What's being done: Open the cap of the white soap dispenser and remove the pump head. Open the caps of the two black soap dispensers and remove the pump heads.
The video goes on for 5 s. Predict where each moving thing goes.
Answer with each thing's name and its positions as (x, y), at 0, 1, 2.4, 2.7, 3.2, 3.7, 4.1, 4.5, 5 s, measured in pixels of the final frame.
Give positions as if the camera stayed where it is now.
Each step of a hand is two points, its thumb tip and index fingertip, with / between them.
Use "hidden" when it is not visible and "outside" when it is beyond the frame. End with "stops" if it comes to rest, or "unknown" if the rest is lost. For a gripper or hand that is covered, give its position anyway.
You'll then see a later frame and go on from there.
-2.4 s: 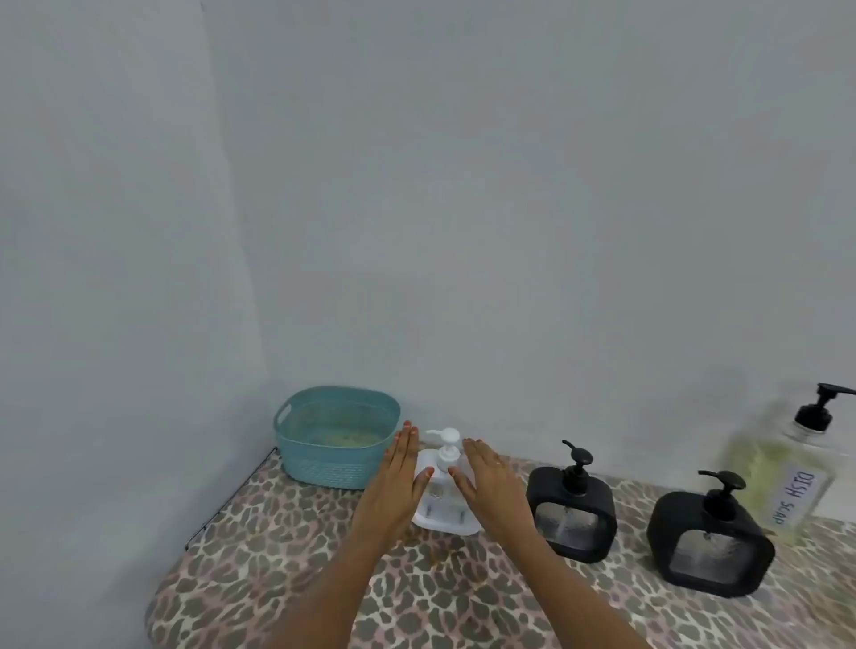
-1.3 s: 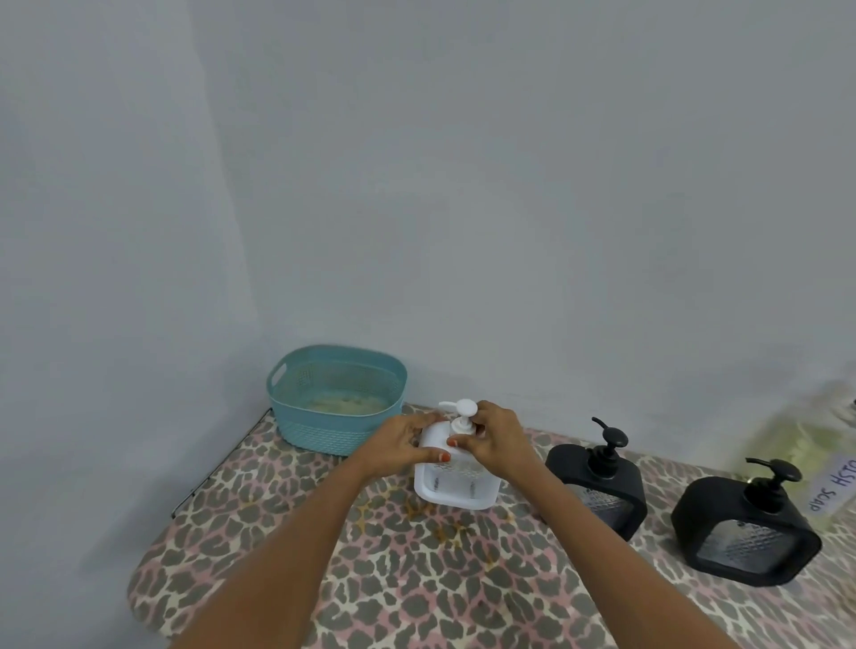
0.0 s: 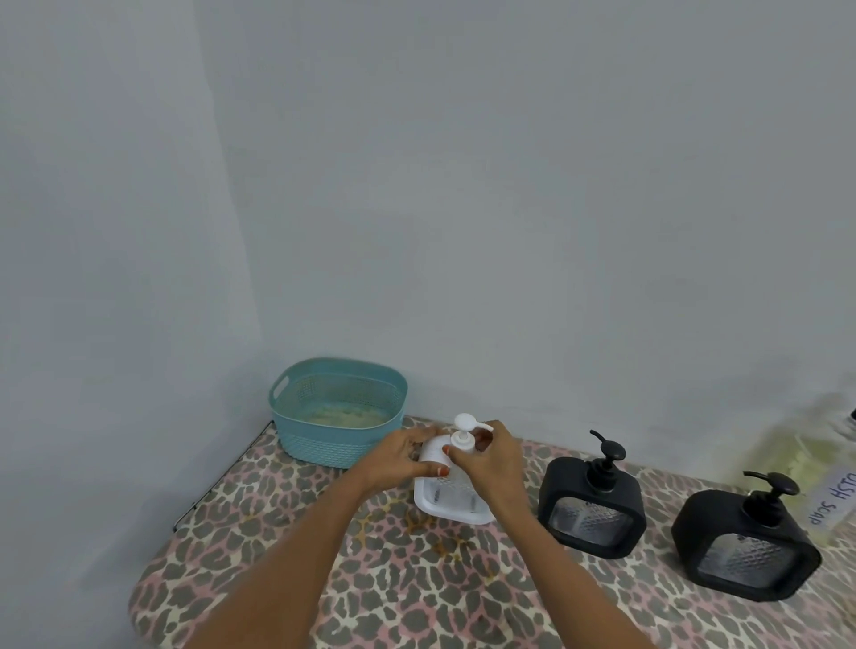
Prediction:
white pump head: (463, 439) (463, 440) (464, 439) (465, 419) (479, 371) (462, 509) (429, 559) (429, 561) (435, 567)
left hand: (450, 470)/(455, 431) (450, 470)/(451, 430) (452, 469)/(452, 428) (451, 468)/(449, 427) (450, 467)/(446, 426) (450, 467)/(445, 427) (449, 468)/(443, 428) (451, 465)/(443, 422) (477, 450)/(471, 407)
right hand: (448, 445)/(467, 430) (455, 446)/(462, 424) (453, 442)/(468, 427) (456, 426)/(472, 406) (469, 375)/(486, 356) (451, 499)/(467, 502) (425, 546)/(436, 573) (427, 543)/(434, 575) (477, 524)/(481, 548)

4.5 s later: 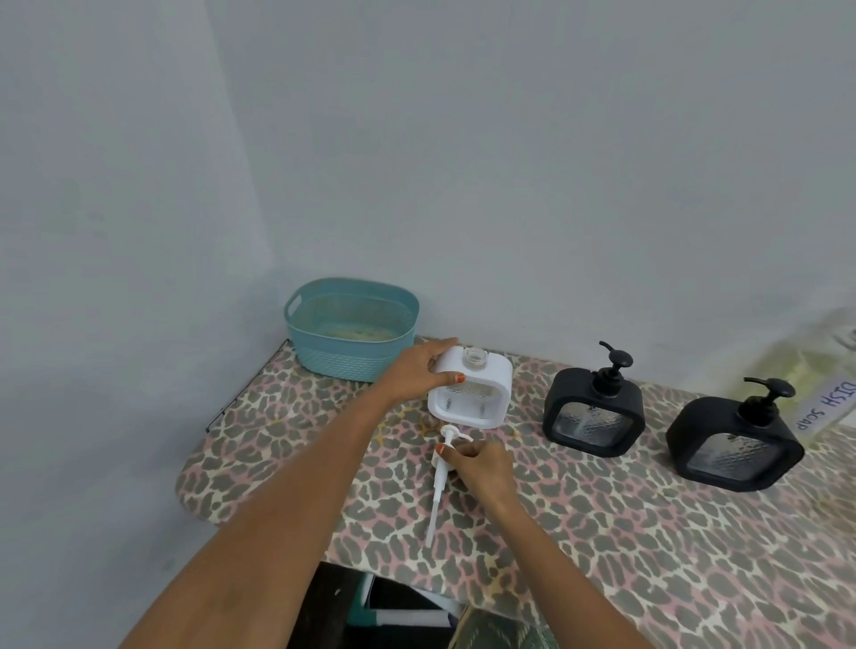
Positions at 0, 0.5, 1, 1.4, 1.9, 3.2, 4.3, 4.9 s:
left hand: (463, 375)/(455, 338) (489, 359)/(484, 321) (587, 410)/(576, 357) (581, 404)/(581, 365) stops
right hand: (440, 443)/(447, 468) (487, 425)/(491, 445) (604, 379)/(633, 369) (586, 374)/(600, 371) (586, 379)/(596, 376) (590, 390)/(596, 358) (599, 392)/(614, 365) (594, 390)/(610, 359)

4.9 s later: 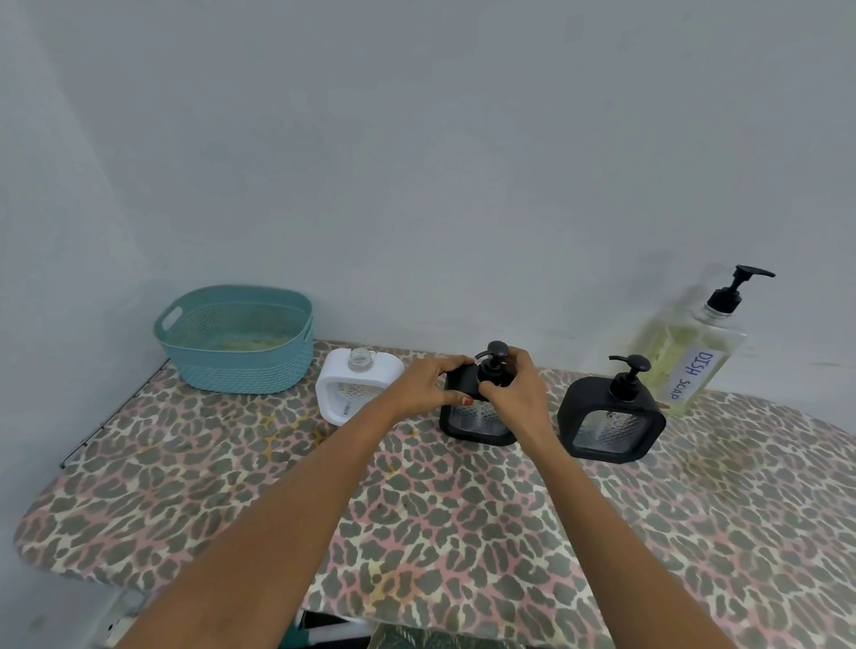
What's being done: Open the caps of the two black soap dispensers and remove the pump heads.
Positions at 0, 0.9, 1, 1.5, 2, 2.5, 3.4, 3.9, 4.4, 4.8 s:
short black pump head: (494, 369) (514, 308) (516, 305) (498, 424) (474, 484) (476, 485) (490, 496) stops
left hand: (469, 399)/(471, 358) (473, 398)/(476, 361) (474, 398)/(477, 361) (472, 396)/(475, 363) (471, 396)/(473, 360) (472, 395)/(472, 355) (598, 406)/(585, 355) (598, 414)/(593, 382) stops
right hand: (479, 381)/(496, 349) (492, 309)/(513, 294) (494, 304)/(513, 288) (471, 416)/(500, 419) (452, 471)/(489, 490) (459, 460)/(483, 482) (620, 386)/(646, 380) (604, 381)/(616, 378) (605, 388)/(610, 373) (598, 383)/(616, 372)

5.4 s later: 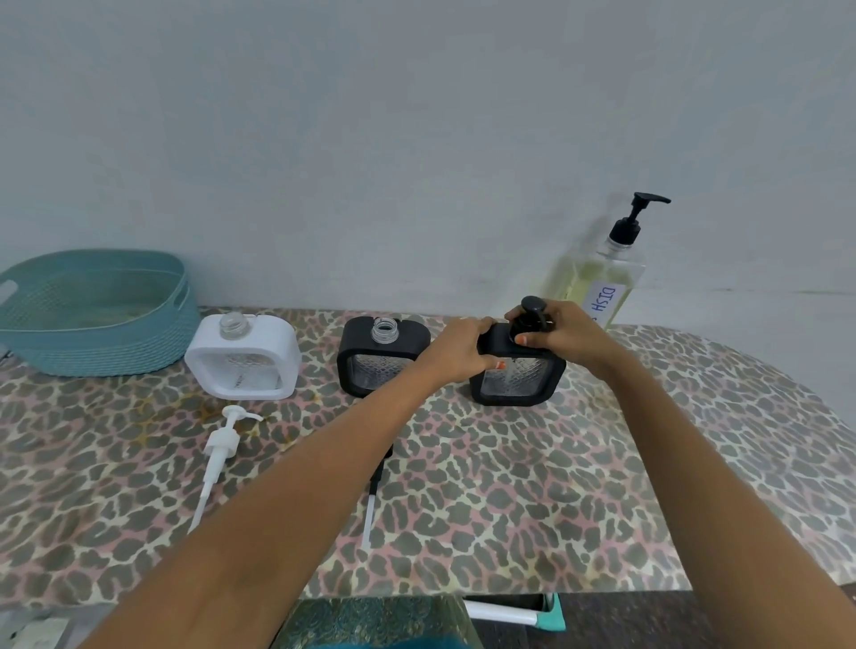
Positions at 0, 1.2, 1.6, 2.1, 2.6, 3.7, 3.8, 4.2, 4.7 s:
short black pump head: (530, 324) (527, 327) (526, 327) (528, 313) (577, 244) (521, 447) stops
left hand: (501, 362)/(498, 327) (500, 363)/(496, 325) (500, 364)/(497, 323) (501, 363)/(498, 324) (503, 366)/(496, 325) (502, 366)/(497, 326) (500, 369)/(492, 318) (520, 346)/(502, 295) (577, 288)/(561, 261)
right hand: (511, 341)/(505, 321) (511, 337)/(530, 306) (518, 338)/(531, 308) (517, 320)/(529, 298) (559, 249)/(582, 223) (506, 435)/(517, 447) (507, 433)/(516, 441) (555, 397)/(562, 405) (606, 311)/(641, 289)

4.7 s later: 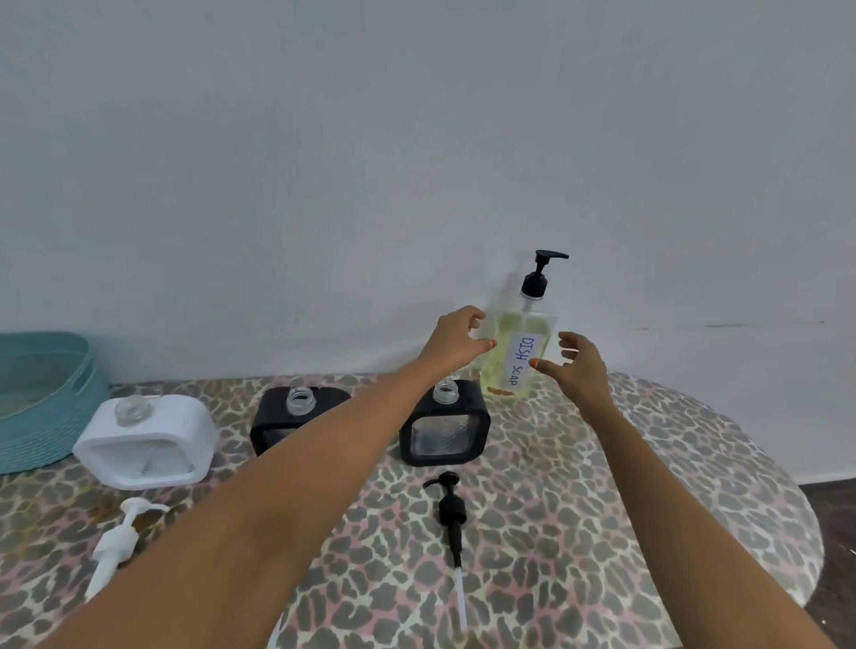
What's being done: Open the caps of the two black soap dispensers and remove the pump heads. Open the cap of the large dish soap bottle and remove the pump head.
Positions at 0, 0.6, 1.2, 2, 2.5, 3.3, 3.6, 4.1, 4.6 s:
large clear dish soap bottle: (516, 352) (518, 346) (516, 283) (348, 516) (338, 556) (324, 569) stops
black pump head with long tube: (534, 284) (535, 290) (544, 177) (390, 365) (375, 427) (373, 430) (368, 437) (366, 437) (355, 446)
left hand: (495, 341)/(481, 314) (516, 340)/(498, 303) (512, 260)/(494, 208) (372, 451)/(352, 377) (361, 508)/(345, 432) (387, 498)/(367, 408) (384, 502)/(369, 410) (387, 505)/(370, 415) (385, 504)/(370, 422)
right hand: (528, 360)/(560, 336) (509, 364)/(521, 339) (506, 301)/(523, 266) (373, 502)/(391, 445) (361, 550)/(382, 488) (350, 436)/(368, 423) (360, 449)/(361, 431) (341, 427)/(380, 412) (347, 444)/(343, 410)

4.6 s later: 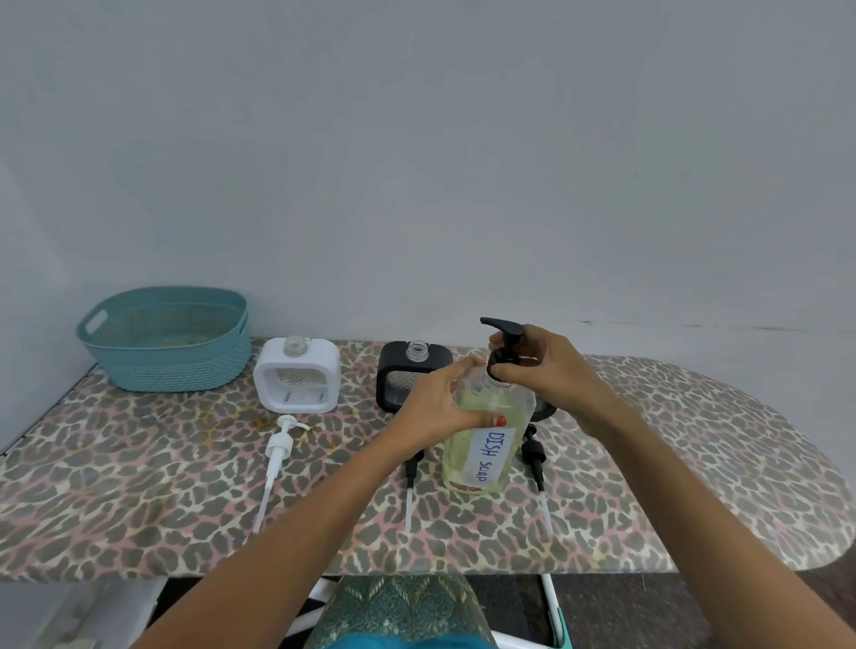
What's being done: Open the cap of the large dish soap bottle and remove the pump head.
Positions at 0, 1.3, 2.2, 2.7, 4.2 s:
black pump head with long tube: (504, 361) (505, 361) (516, 347) (618, 294) (739, 271)
right hand: (487, 367)/(487, 341) (482, 367)/(499, 340) (488, 352)/(506, 333) (595, 288)/(595, 282) (737, 255)/(725, 249)

